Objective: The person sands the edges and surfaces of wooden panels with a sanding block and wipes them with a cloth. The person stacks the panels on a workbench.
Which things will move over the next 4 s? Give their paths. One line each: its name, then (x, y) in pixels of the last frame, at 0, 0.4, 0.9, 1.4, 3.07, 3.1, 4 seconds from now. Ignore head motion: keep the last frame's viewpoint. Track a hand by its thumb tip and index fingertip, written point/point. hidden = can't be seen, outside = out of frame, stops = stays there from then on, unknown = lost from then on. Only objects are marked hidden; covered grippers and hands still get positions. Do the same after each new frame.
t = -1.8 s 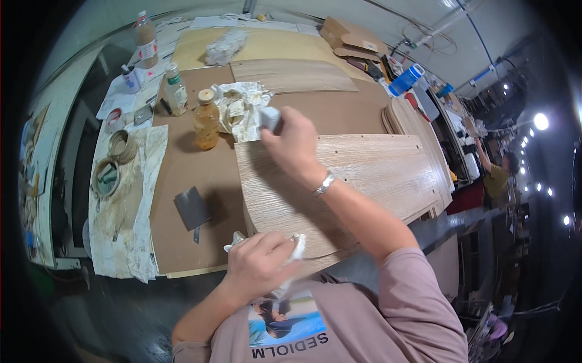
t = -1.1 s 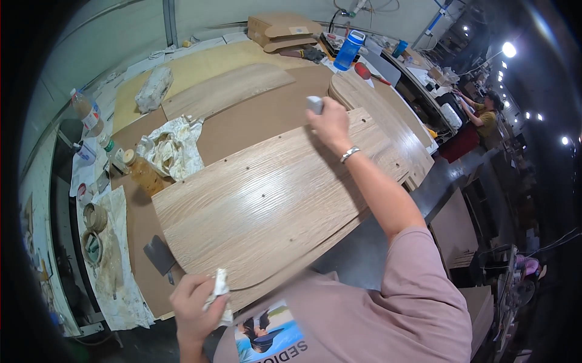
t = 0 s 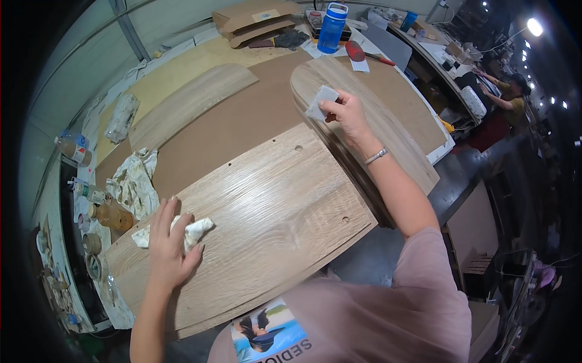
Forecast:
grey sanding block: (322, 103) (328, 108) (335, 127) (354, 158) (371, 233) (371, 233) (195, 350)
small white wiping cloth: (186, 233) (198, 216) (200, 216) (201, 215) (138, 239) (138, 241) (146, 229)
rounded wooden panel with drilled holes: (250, 222) (256, 220) (258, 218) (259, 217) (239, 238) (237, 241) (204, 267)
left hand: (198, 247)/(186, 219) (212, 229)/(198, 202) (213, 228)/(198, 203) (211, 226)/(197, 202) (138, 251)/(130, 230) (139, 250)/(132, 229) (149, 240)/(141, 219)
right hand: (319, 104)/(319, 102) (328, 109)/(325, 103) (333, 130)/(328, 121) (354, 166)/(346, 155) (365, 234)/(373, 228) (363, 236)/(371, 230) (200, 354)/(189, 347)

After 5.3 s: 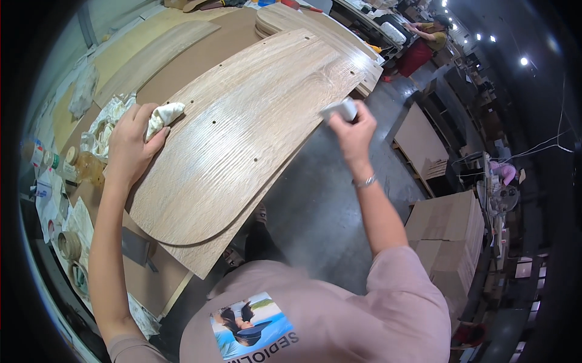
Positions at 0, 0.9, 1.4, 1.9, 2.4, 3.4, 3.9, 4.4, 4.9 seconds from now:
grey sanding block: (338, 112) (247, 152) (119, 177) (91, 213) (119, 229) (137, 178) (144, 163) (150, 162) (102, 210)
small white wiping cloth: (164, 117) (190, 127) (165, 154) (176, 118) (177, 121) (179, 114) (190, 102) (190, 102) (185, 108)
rounded wooden panel with drilled holes: (246, 132) (236, 134) (232, 120) (230, 126) (229, 130) (213, 148) (216, 138) stops
left hand: (164, 128)/(157, 107) (194, 140)/(184, 106) (127, 203)/(106, 173) (99, 221)/(84, 214) (122, 232)/(107, 218) (131, 224)/(129, 221) (137, 191)/(137, 184) (146, 165)/(148, 154) (106, 214)/(94, 206)
right hand: (334, 112)/(340, 109) (231, 175)/(233, 151) (179, 160)/(152, 125) (186, 127)/(176, 108) (187, 130)/(178, 110) (190, 125)/(178, 108) (203, 112)/(188, 99) (204, 113)/(190, 99) (197, 117)/(184, 104)

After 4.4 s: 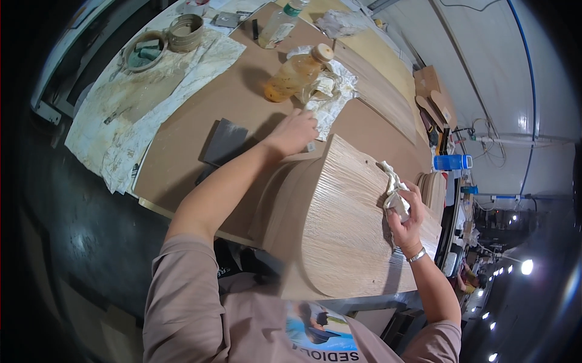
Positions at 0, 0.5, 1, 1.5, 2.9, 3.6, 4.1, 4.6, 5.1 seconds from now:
grey sanding block: (310, 143) (289, 121) (302, 150) (300, 142) (287, 276) (299, 183) (321, 126) (298, 163) (264, 284)
small white wiping cloth: (396, 195) (393, 195) (391, 192) (388, 192) (392, 189) (385, 191) stops
rounded wooden panel with drilled holes: (373, 227) (374, 232) (378, 233) (375, 236) (374, 230) (364, 237) (370, 238) (366, 238) (363, 237)
left hand: (305, 137)/(315, 136) (283, 127)/(287, 104) (298, 148)/(302, 127) (302, 141)/(307, 125) (286, 289)/(262, 249) (291, 195)/(286, 169) (313, 136)/(311, 114) (289, 182)/(285, 155) (269, 294)/(257, 281)
right hand: (391, 212)/(398, 194) (388, 208)/(396, 193) (386, 205)/(395, 190) (386, 206)/(395, 192) (386, 200)/(395, 184) (381, 205)/(389, 189) (379, 207)/(389, 193) unknown

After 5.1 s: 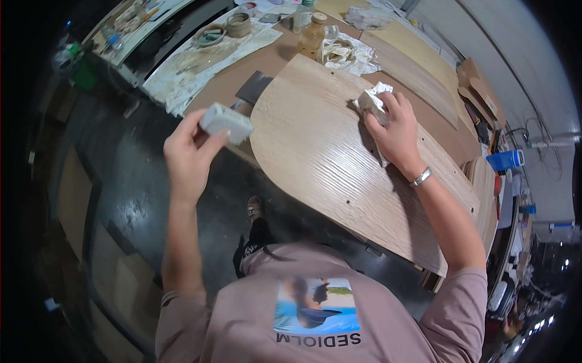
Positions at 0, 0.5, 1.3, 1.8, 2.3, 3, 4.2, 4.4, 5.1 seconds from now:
grey sanding block: (226, 123) (239, 158) (231, 108) (299, 40) (251, 97) (410, 268) (345, 242) (338, 220) (190, 107)
small white wiping cloth: (374, 103) (365, 101) (372, 101) (373, 103) (375, 103) (452, 169) (457, 183) (460, 180) (470, 189)
rounded wooden panel with drilled holes: (359, 159) (365, 163) (368, 160) (372, 155) (369, 159) (388, 192) (422, 209) (427, 205) (367, 155)
left hand: (229, 142)/(224, 123) (250, 169)/(236, 151) (231, 112)/(227, 96) (296, 44)/(299, 34) (250, 107)/(250, 89) (400, 261)/(394, 257) (354, 244)/(346, 243) (343, 225)/(334, 222) (197, 109)/(186, 101)
right hand: (371, 114)/(379, 101) (364, 109)/(373, 96) (367, 112)/(376, 100) (370, 116)/(379, 107) (371, 114)/(379, 104) (449, 178)/(453, 165) (456, 192)/(461, 179) (459, 189)/(464, 177) (468, 199)/(473, 187)

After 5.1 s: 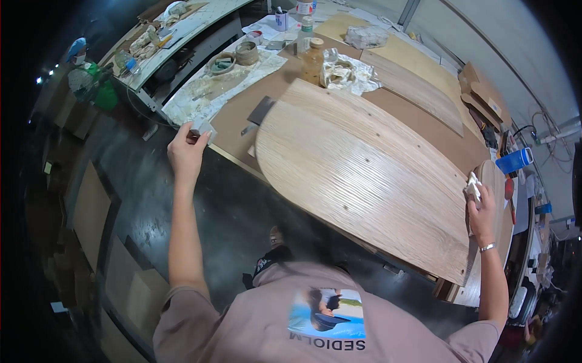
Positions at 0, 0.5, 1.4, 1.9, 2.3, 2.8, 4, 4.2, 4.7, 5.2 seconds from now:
grey sanding block: (202, 131) (207, 118) (217, 94) (217, 94) (217, 94) (217, 94) (217, 94) (217, 94) (217, 94) hidden
small white wiping cloth: (473, 189) (331, 143) (307, 70) (284, 164) (314, 174) (428, 245) (327, 177) (223, 146) (260, 117) (301, 133)
rounded wooden panel with drilled holes: (368, 168) (350, 147) (371, 173) (369, 173) (396, 176) (394, 196) (400, 196) (372, 183) (372, 182) (428, 169)
left hand: (208, 133)/(198, 125) (243, 101)/(245, 82) (299, 86)/(307, 76) (259, 190)/(272, 182) (302, 165)/(315, 129) (314, 148)/(335, 122) (303, 219)/(344, 207) (201, 148)/(218, 125) (230, 136)/(242, 123) (273, 164)/(289, 149)
right hand: (471, 200)/(475, 187) (330, 169)/(333, 123) (381, 151)/(393, 129) (381, 149)/(392, 125) (308, 197)/(326, 134) (419, 272)/(426, 260) (396, 272)/(436, 236) (409, 263)/(426, 234) (425, 265)/(428, 243) (506, 186)/(520, 188)

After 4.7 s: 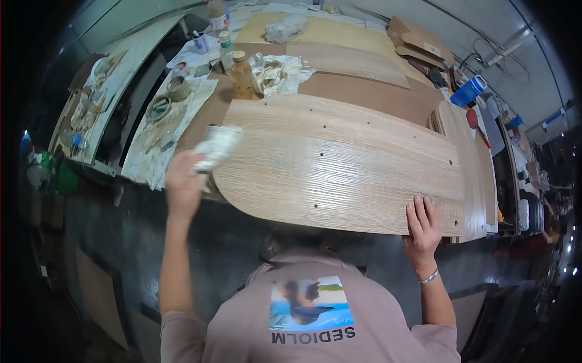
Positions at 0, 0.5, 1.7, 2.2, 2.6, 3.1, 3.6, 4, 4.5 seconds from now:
small white wiping cloth: (216, 148) (259, 151) (320, 159) (323, 156) (335, 150) (332, 169) (361, 171) (375, 173) (380, 182)
rounded wooden panel with drilled holes: (341, 165) (388, 137) (462, 181) (469, 148) (457, 112) (478, 140) (476, 152) (455, 150) (445, 151)
left hand: (197, 175)/(202, 159) (245, 188)/(253, 170) (315, 182)/(322, 164) (316, 178)/(324, 161) (326, 164)/(327, 150) (291, 86)/(317, 83) (371, 103)/(337, 87) (361, 117)/(363, 108) (367, 138)/(368, 128)
right hand: (418, 223)/(412, 203) (467, 129)/(482, 126) (497, 188)/(496, 195) (521, 171)/(517, 177) (519, 121)/(516, 130) (490, 164)/(502, 154) (478, 196)/(496, 178) (466, 200)/(478, 184) (457, 197)/(468, 183)

